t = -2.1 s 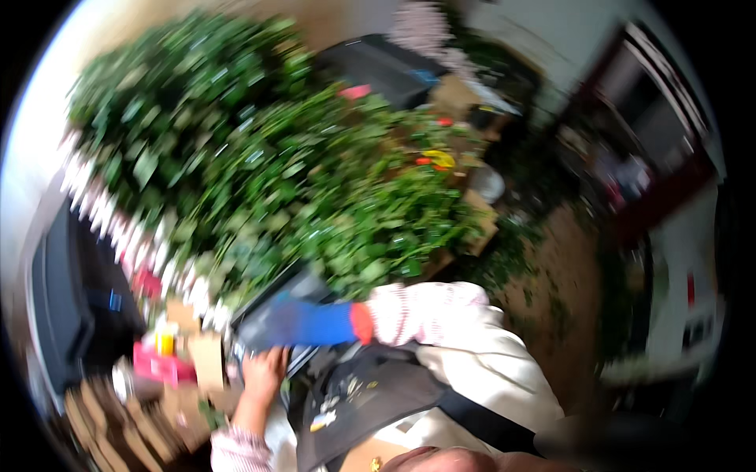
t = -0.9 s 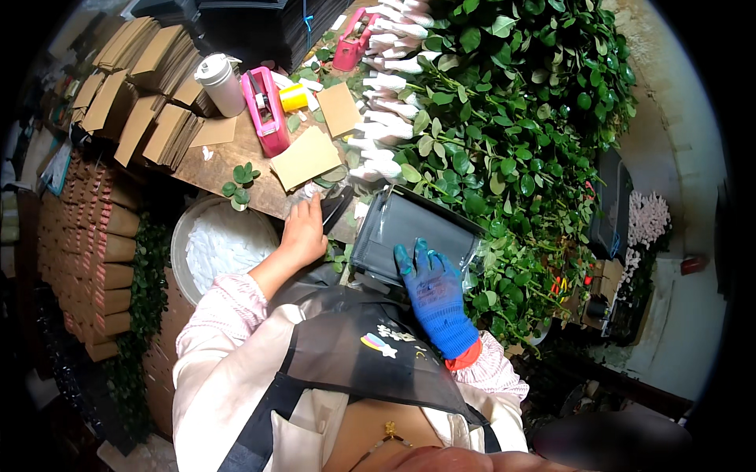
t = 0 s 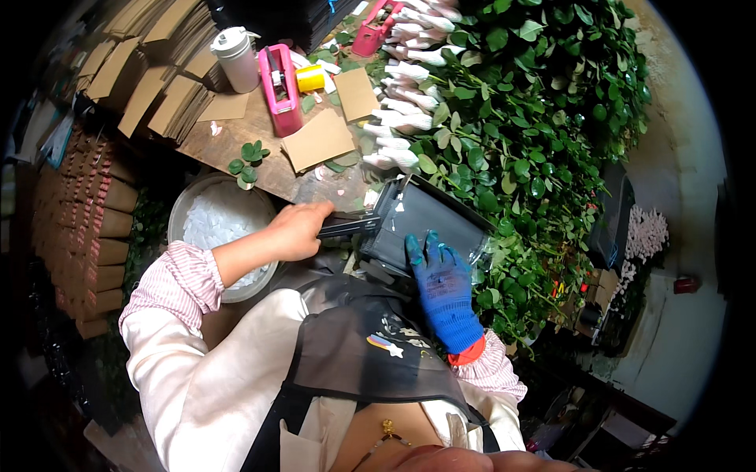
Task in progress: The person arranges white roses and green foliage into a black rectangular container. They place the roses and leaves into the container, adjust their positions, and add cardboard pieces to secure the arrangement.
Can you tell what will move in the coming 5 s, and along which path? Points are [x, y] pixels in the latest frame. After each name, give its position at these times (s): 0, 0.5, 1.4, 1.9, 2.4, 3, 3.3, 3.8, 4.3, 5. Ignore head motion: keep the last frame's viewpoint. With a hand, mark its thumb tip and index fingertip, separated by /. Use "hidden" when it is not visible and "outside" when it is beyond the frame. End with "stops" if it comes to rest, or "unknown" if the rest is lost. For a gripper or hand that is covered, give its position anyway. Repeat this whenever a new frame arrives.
rose bouquet in black wrap: [431, 228] [426, 228] [434, 231] [472, 239] [441, 240] [433, 238] stops
black stapler: [348, 225] hidden hidden [409, 266] [497, 274] [448, 293] [452, 293] [373, 198] [339, 193] [339, 193]
left hand: [318, 240]/[330, 214] [337, 232]/[340, 225] [353, 169]/[362, 160] [408, 312]/[435, 223] [417, 272]/[454, 235] [419, 272]/[448, 240] [421, 272]/[453, 243] [379, 226]/[380, 185] [313, 138]/[294, 120] [284, 128]/[274, 136]
right hand: [425, 267]/[413, 235] [434, 267]/[417, 235] [427, 270]/[416, 239] [379, 288]/[429, 232] [476, 282]/[476, 265] [433, 323]/[461, 297] [441, 316]/[459, 301] [447, 266]/[458, 235] [447, 272]/[467, 244] [464, 275]/[479, 246]

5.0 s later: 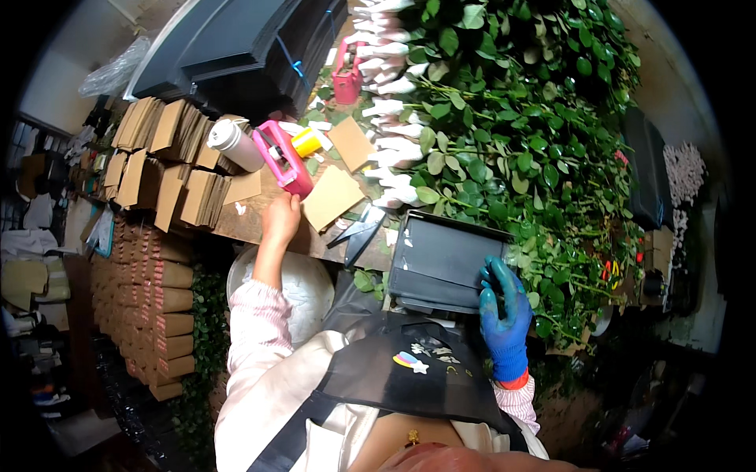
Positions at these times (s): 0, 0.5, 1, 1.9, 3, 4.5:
clear tape strip: hidden hidden [284, 175] [337, 236] [463, 321] [449, 322]
left hand: [297, 194]/[292, 203] [424, 268]/[395, 275] [285, 175]/[285, 182] [330, 222]/[341, 219] [449, 286]/[458, 283] [527, 280]/[547, 265]
right hand: [488, 293]/[494, 261] [478, 302]/[484, 271] [402, 293]/[400, 256] [333, 224]/[342, 241] [471, 345]/[459, 350] [474, 319]/[461, 324]

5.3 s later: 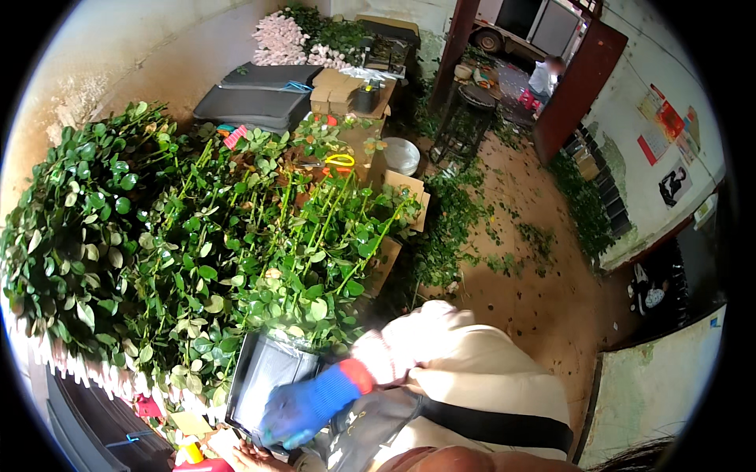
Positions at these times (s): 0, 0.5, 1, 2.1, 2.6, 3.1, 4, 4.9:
rose bouquet in black wrap: [274, 380] [269, 359] [317, 345] [369, 306] [345, 327] [355, 285] [440, 291] hidden
left hand: [232, 443]/[233, 439] [238, 420]/[244, 409] [230, 400]/[229, 383] [267, 333]/[246, 300] [278, 286]/[275, 267] [283, 285]/[280, 274] [197, 327]/[174, 309] [225, 404]/[210, 397]
right hand: [299, 447]/[279, 440] [274, 454]/[275, 431] [365, 341]/[348, 352] [397, 306]/[389, 288] [386, 315]/[371, 302] [398, 285]/[386, 282] [460, 296]/[458, 297] [370, 308]/[361, 300]

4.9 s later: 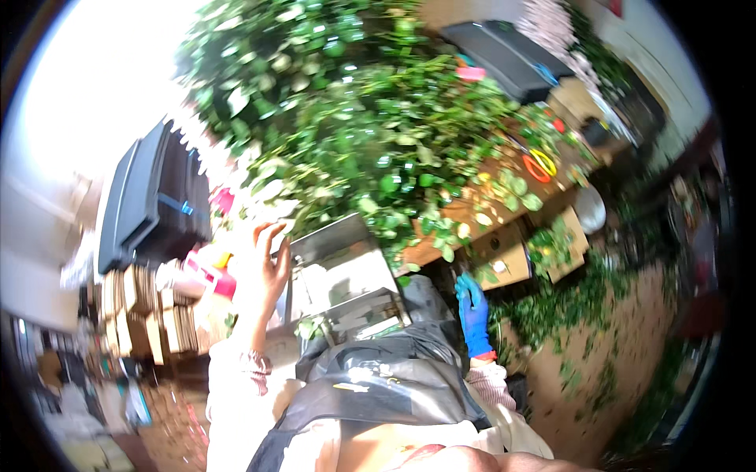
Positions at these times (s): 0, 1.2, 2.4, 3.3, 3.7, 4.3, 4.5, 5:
left hand: [286, 244]/[281, 229] [133, 359]/[123, 337] [223, 307]/[217, 309] [124, 258]/[115, 255] [97, 249]/[93, 245] [117, 246]/[113, 248] [111, 245]/[108, 244] [97, 195]/[90, 192]
right hand: [462, 293]/[463, 281] [337, 320]/[336, 293] [338, 319]/[332, 291] [341, 324]/[342, 300] [330, 324]/[334, 298] [324, 327]/[326, 298] [324, 326]/[326, 299] [308, 302]/[295, 267]

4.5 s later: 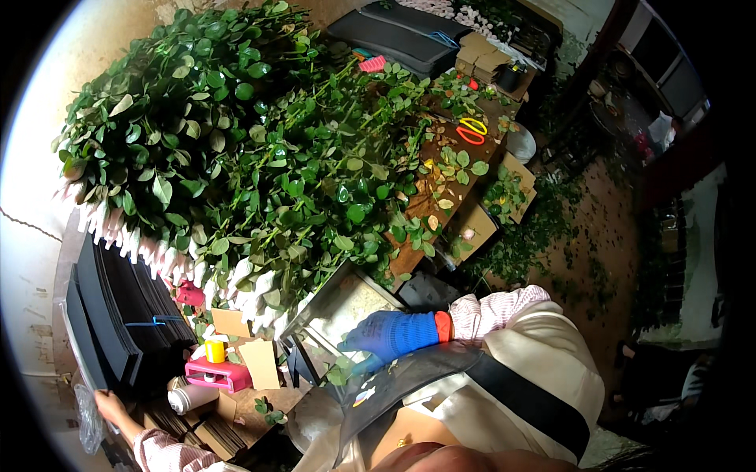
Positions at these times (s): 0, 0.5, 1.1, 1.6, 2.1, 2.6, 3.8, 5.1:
black corrugated sheet: [85, 348] [99, 370] [370, 218] [363, 305] [375, 322] [363, 313] [356, 293] [352, 276]
small brown cardboard piece: [260, 362] [260, 362] [260, 362] [260, 362] [260, 362] [260, 362] [260, 362] [276, 386]
left hand: [106, 392]/[103, 392] [75, 367]/[67, 367] [260, 361]/[221, 343] [329, 359]/[375, 376] [344, 341]/[334, 342] [369, 326]/[337, 298] [366, 318]/[335, 293] [363, 315]/[351, 297]
right hand: [360, 372]/[345, 346] [345, 364]/[314, 339] [499, 136]/[475, 89] [397, 232]/[354, 235] [336, 286]/[325, 279] [328, 300]/[305, 288] [324, 294]/[295, 274] [297, 376]/[273, 379]

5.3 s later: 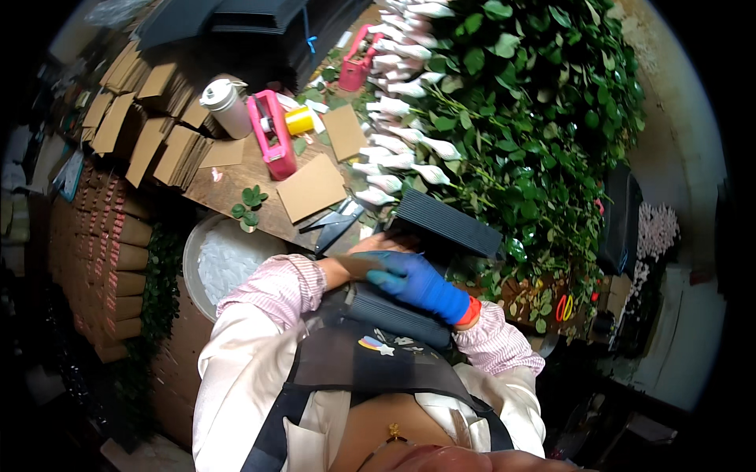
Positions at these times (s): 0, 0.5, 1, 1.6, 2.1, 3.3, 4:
black corrugated sheet: [425, 254] [430, 254] [436, 272] [437, 287] [434, 267] stops
small brown cardboard piece: [358, 265] [387, 259] [395, 252] [390, 272] [396, 242] stops
white rose with leafy stem: hidden hidden [498, 214] [439, 255] [410, 279] hidden hidden
left hand: [398, 273]/[415, 252] [367, 266]/[380, 246] [374, 280]/[386, 267] [376, 285]/[392, 252] [376, 277]/[386, 264] [371, 275]/[376, 243] [370, 288]/[383, 270]
right hand: [373, 277]/[366, 261] [390, 265]/[398, 273] [527, 227]/[536, 212] [500, 293]/[497, 279] [484, 294]/[490, 279] [485, 299]/[487, 286] [496, 305]/[491, 287]

